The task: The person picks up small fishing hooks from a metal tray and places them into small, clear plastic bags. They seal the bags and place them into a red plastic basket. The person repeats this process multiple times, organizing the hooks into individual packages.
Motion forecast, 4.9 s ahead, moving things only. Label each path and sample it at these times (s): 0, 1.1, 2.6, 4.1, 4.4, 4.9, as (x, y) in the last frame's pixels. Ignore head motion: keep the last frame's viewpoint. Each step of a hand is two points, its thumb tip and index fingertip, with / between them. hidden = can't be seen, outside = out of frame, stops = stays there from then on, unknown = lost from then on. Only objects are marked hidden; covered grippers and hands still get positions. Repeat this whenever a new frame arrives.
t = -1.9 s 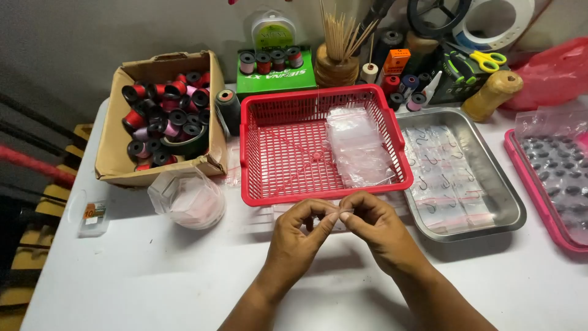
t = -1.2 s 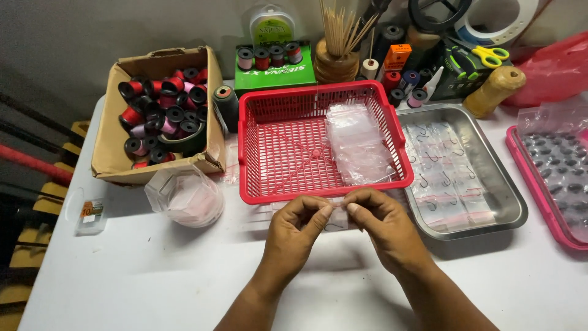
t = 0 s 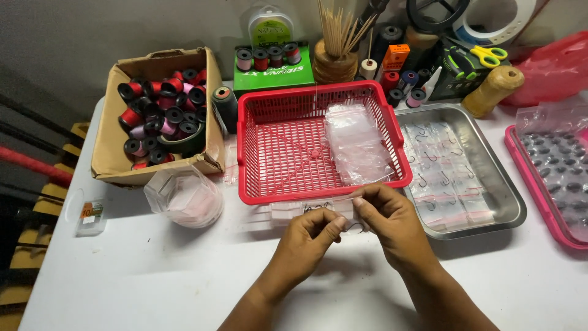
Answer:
small clear zip bag with fishing hook: (349, 213) (341, 210) (338, 203) (333, 236) stops
left hand: (344, 221)/(343, 231) (328, 208)/(333, 204) (332, 213)/(335, 211) (332, 214)/(331, 220) (331, 215)/(329, 222) (330, 217)/(324, 223)
right hand: (357, 200)/(353, 200) (352, 207)/(350, 207) (358, 197)/(353, 196) (337, 218)/(341, 224) (339, 219)/(346, 225) (343, 220)/(350, 227)

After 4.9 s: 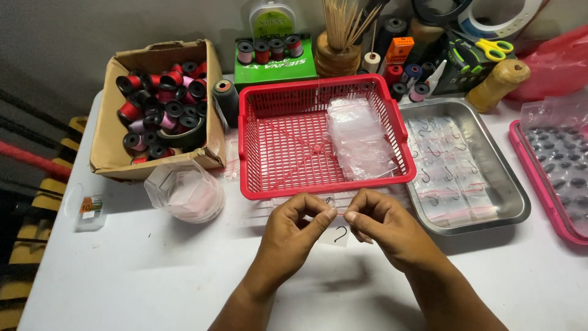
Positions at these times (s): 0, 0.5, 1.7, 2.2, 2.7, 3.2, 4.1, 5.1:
small clear zip bag with fishing hook: (336, 230) (336, 230) (334, 209) (329, 212) (330, 217) (342, 237) (452, 254) (447, 195)
left hand: (334, 212)/(328, 218) (329, 211)/(325, 216) (320, 211)/(321, 215) (314, 209)/(313, 212) (317, 213)/(316, 219) (330, 231)/(325, 239) (352, 240)/(347, 251) (355, 242)/(350, 252)
right hand: (347, 215)/(354, 222) (355, 208)/(342, 217) (349, 223)/(356, 218) (344, 225)/(351, 227) (346, 236)/(340, 228) (361, 260)/(356, 252) (473, 269)/(473, 260) (469, 200)/(470, 197)

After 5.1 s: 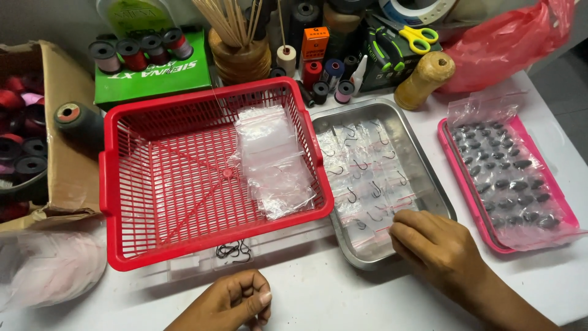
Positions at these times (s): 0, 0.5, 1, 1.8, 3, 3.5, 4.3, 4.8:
small clear zip bag with fishing hook: (369, 229) (362, 229) (361, 226) (362, 225) (357, 234) stops
left hand: (273, 293)/(268, 305) (273, 294)/(269, 304) (273, 294)/(269, 301) (273, 293)/(270, 301) outside outside (16, 261)/(70, 243) outside
right hand: (392, 234)/(394, 231) (374, 237)/(379, 239) (370, 242)/(378, 242) (373, 234)/(378, 231) (338, 268)/(327, 254) outside/(238, 329) outside/(246, 326) (251, 330)/(251, 322)

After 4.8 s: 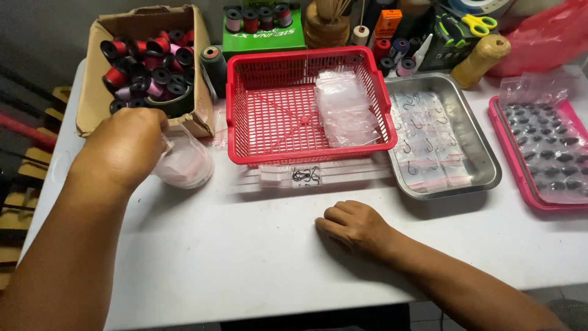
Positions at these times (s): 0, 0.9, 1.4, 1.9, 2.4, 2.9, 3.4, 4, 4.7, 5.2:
small clear zip bag: (169, 144) (306, 139) (336, 160) (318, 163) (332, 175) (326, 178) (329, 167) stops
left hand: (159, 149)/(162, 144) (300, 133)/(297, 135) (333, 166)/(331, 163) (323, 174)/(305, 141) (337, 189)/(331, 171) (328, 187)/(325, 169) (323, 176)/(319, 169) (323, 175)/(317, 168) (314, 165)/(310, 168) (324, 176)/(319, 168)
right hand: (323, 225)/(321, 223) (317, 172)/(321, 136) (349, 161)/(347, 155) (331, 163)/(330, 171) (340, 153)/(344, 183) (332, 177)/(336, 182) (355, 157)/(350, 145) (341, 163)/(335, 179) (343, 166)/(322, 173) (344, 173)/(317, 176)

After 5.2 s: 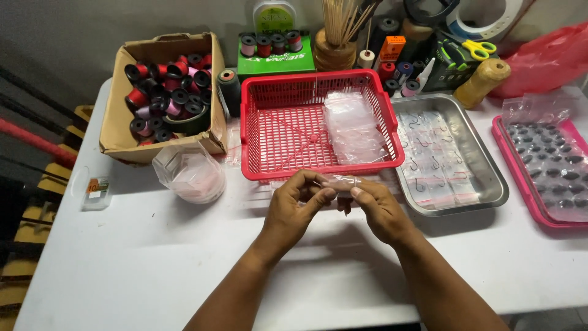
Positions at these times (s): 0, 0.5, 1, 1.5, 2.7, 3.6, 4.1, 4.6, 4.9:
small clear zip bag: (341, 184) (341, 184) (329, 195) (294, 174) stops
left hand: (335, 191)/(330, 183) (341, 199)/(320, 159) (340, 207)/(336, 179) (308, 181)/(296, 157) (311, 183)/(299, 159) (311, 182)/(301, 158) (311, 182)/(302, 159) (311, 182)/(299, 157) (309, 180)/(296, 157)
right hand: (354, 188)/(328, 191) (342, 185)/(330, 195) (343, 191)/(326, 210) (333, 194)/(330, 185) (312, 191)/(312, 194) (318, 191)/(316, 193) (316, 195)/(316, 193) (318, 198)/(320, 191) (315, 194)/(315, 188)

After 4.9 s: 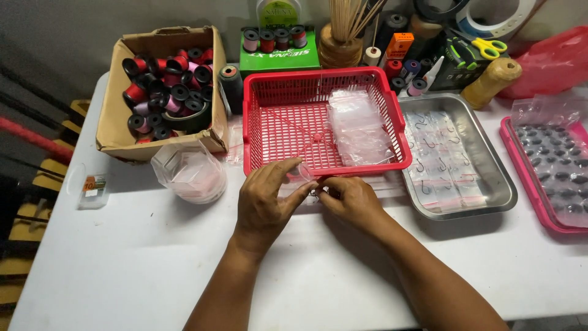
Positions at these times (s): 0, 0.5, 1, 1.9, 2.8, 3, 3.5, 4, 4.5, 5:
small clear zip bag: (300, 177) (307, 198) (309, 197) (309, 194) (322, 197) (320, 194) (319, 193) (319, 193) (324, 198) (318, 196)
small black fishing hook: hidden hidden hidden (322, 194) (342, 188) (341, 186) (339, 181) (337, 187) (327, 198) (320, 198)
left hand: (314, 183)/(300, 160) (321, 206)/(314, 191) (327, 205)/(320, 192) (322, 199)/(324, 189) (335, 214)/(333, 189) (335, 209)/(331, 178) (330, 205)/(326, 179) (329, 204)/(326, 178) (340, 209)/(336, 184) (336, 204)/(326, 179)
right hand: (318, 196)/(318, 190) (322, 194)/(328, 198) (321, 194)/(329, 199) (319, 198)/(325, 194) (352, 186)/(343, 190) (353, 183)/(343, 186) (348, 184)/(348, 181) (348, 189)/(343, 185) (339, 198)/(341, 203) (331, 198)/(324, 190)

